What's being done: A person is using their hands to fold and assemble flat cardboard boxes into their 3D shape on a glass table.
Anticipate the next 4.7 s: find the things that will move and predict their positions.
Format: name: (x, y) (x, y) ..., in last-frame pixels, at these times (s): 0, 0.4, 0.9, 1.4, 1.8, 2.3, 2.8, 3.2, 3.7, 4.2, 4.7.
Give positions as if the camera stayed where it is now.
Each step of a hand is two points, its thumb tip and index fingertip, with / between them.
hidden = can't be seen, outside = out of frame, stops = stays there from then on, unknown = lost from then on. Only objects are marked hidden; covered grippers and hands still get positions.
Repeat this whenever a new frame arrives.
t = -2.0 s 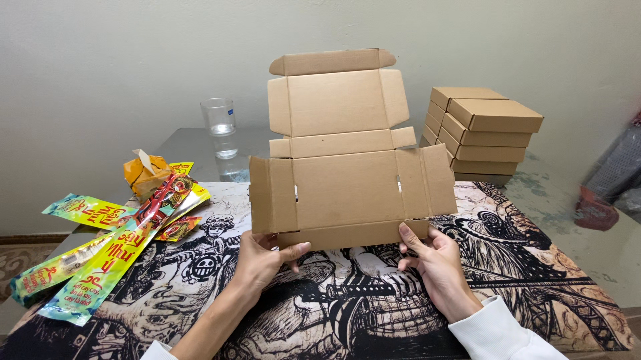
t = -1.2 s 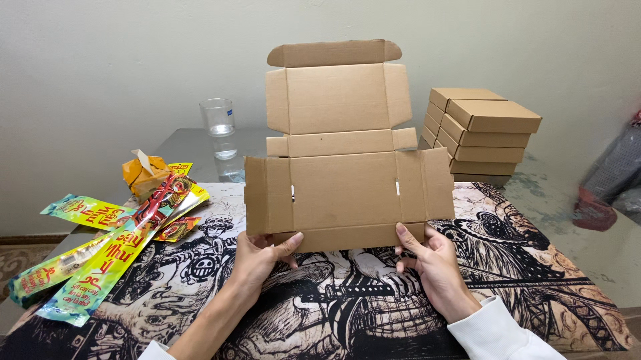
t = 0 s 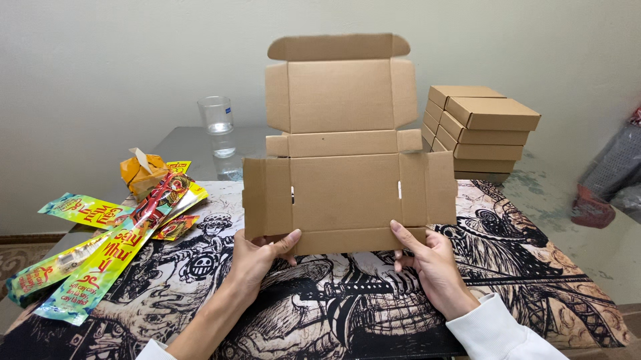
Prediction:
flat cardboard box blank: (343, 146) (337, 153) (341, 153) (344, 168) (343, 156) (338, 150) (340, 162) (345, 160) (347, 157) (354, 157) (358, 154)
left hand: (301, 238)/(293, 231) (309, 240)/(296, 221) (306, 244)/(294, 226) (311, 243)/(306, 226) (306, 239)/(296, 219) (308, 238)/(303, 223) (295, 231)/(291, 211) (302, 234)/(296, 219) (305, 238)/(295, 221) (302, 231)/(274, 225) (308, 234)/(284, 231)
right hand: (394, 233)/(394, 233) (394, 234)/(397, 233) (384, 241)/(389, 243) (397, 231)/(411, 231) (393, 233)/(402, 229) (399, 231)/(400, 227) (400, 229)/(403, 237) (399, 230)/(395, 237) (400, 228)/(401, 232) (390, 234)/(388, 247) (403, 226)/(404, 230)

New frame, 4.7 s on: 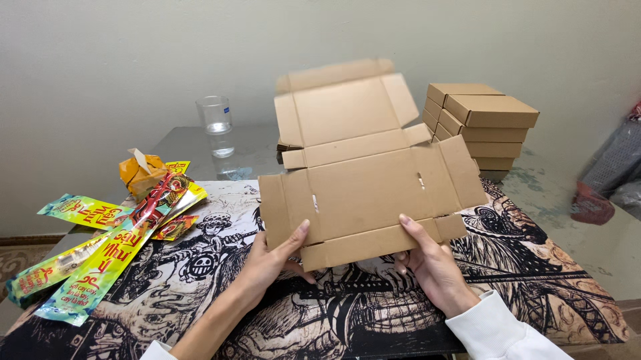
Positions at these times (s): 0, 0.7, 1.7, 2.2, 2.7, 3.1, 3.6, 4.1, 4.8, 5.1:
flat cardboard box blank: (357, 153) (362, 156) (377, 146) (368, 168) (313, 187) (309, 189) (301, 187) (291, 181) (293, 175) (293, 175)
left hand: (307, 233)/(283, 230) (320, 249)/(326, 252) (324, 253)/(323, 264) (306, 240)/(312, 247) (306, 240)/(304, 241) (306, 238)/(301, 232) (314, 244)/(312, 242) (310, 239)/(303, 235) (313, 241)/(316, 243) (312, 240)/(304, 238)
right hand: (402, 224)/(403, 228) (410, 224)/(427, 224) (377, 249)/(381, 270) (384, 250)/(383, 268) (390, 243)/(386, 232) (380, 251)/(382, 241) (379, 247)/(370, 238) (371, 251)/(373, 259) (379, 242)/(376, 247) (377, 243)/(370, 237)

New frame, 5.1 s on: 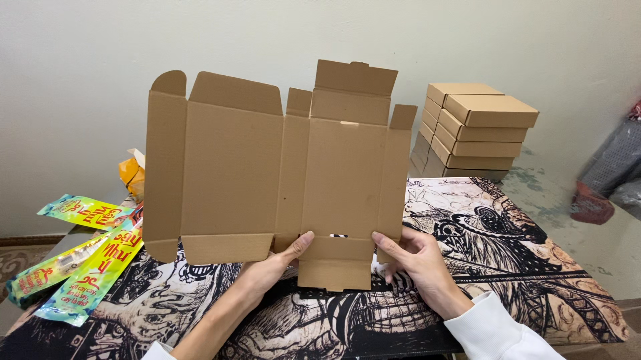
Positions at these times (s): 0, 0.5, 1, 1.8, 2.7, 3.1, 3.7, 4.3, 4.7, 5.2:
flat cardboard box blank: (292, 175) (286, 184) (285, 183) (289, 188) (294, 186) (292, 184) (280, 202) (281, 197) (284, 204) (320, 169)
left hand: (312, 240)/(304, 238) (319, 246)/(318, 236) (317, 244)/(312, 228) (322, 249)/(313, 228) (318, 247)/(325, 248) (319, 246)/(328, 251) (331, 270)/(319, 236) (324, 269)/(315, 247) (307, 243)/(321, 247) (283, 225)/(295, 240)
right hand: (377, 243)/(370, 237) (374, 247)/(369, 251) (377, 244)/(379, 257) (371, 251)/(365, 251) (373, 252)/(373, 253) (374, 250)/(371, 251) (370, 257)/(373, 257) (366, 261)/(361, 250) (377, 247)/(368, 240) (399, 231)/(392, 225)

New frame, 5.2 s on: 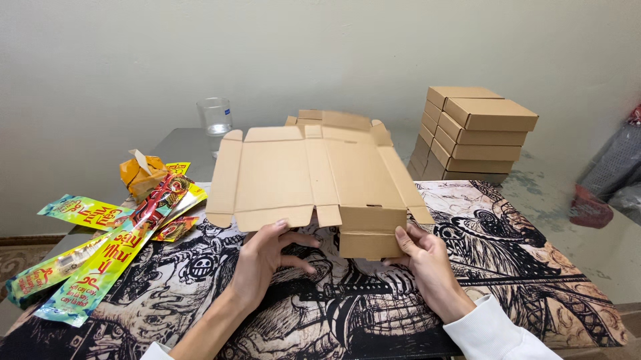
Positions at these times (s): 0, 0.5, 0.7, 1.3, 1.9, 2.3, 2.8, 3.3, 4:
flat cardboard box blank: (320, 171) (323, 160) (325, 159) (337, 176) (339, 165) (345, 167) (346, 162) (351, 161) (357, 172)
left hand: (284, 226)/(295, 241) (292, 235)/(298, 235) (289, 231)/(306, 235) (297, 232)/(294, 223) (283, 227)/(283, 217) (296, 235)/(290, 223) (295, 234)/(287, 224) (314, 251)/(304, 229) (329, 258)/(323, 246)
right hand: (399, 233)/(392, 227) (397, 231)/(389, 234) (394, 232)/(390, 239) (411, 226)/(413, 222) (399, 232)/(406, 221) (412, 226)/(415, 220) (394, 236)/(389, 234) (414, 221)/(419, 231) (412, 224)/(407, 238)

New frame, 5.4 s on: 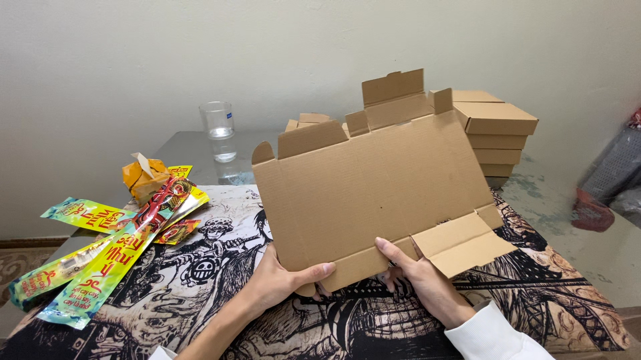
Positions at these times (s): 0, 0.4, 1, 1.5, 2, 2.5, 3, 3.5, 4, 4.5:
flat cardboard box blank: (378, 184) (384, 182) (383, 186) (369, 181) (368, 175) (356, 172) (352, 155) (352, 157) (340, 149) (346, 150)
left hand: (332, 273)/(324, 244) (332, 268)/(331, 274) (324, 260)/(325, 255) (333, 274)/(328, 257) (315, 249)/(300, 225) (316, 254)/(309, 232) (313, 247)/(303, 229) (322, 260)/(322, 250) (314, 250)/(314, 244) (313, 248)/(321, 235)
right hand: (379, 246)/(384, 262) (387, 242)/(387, 243) (380, 251)/(382, 259) (392, 241)/(386, 234) (373, 260)/(371, 262) (399, 235)/(391, 225) (384, 243)/(378, 233) (406, 230)/(402, 223) (394, 237)/(390, 235) (403, 233)/(400, 232)

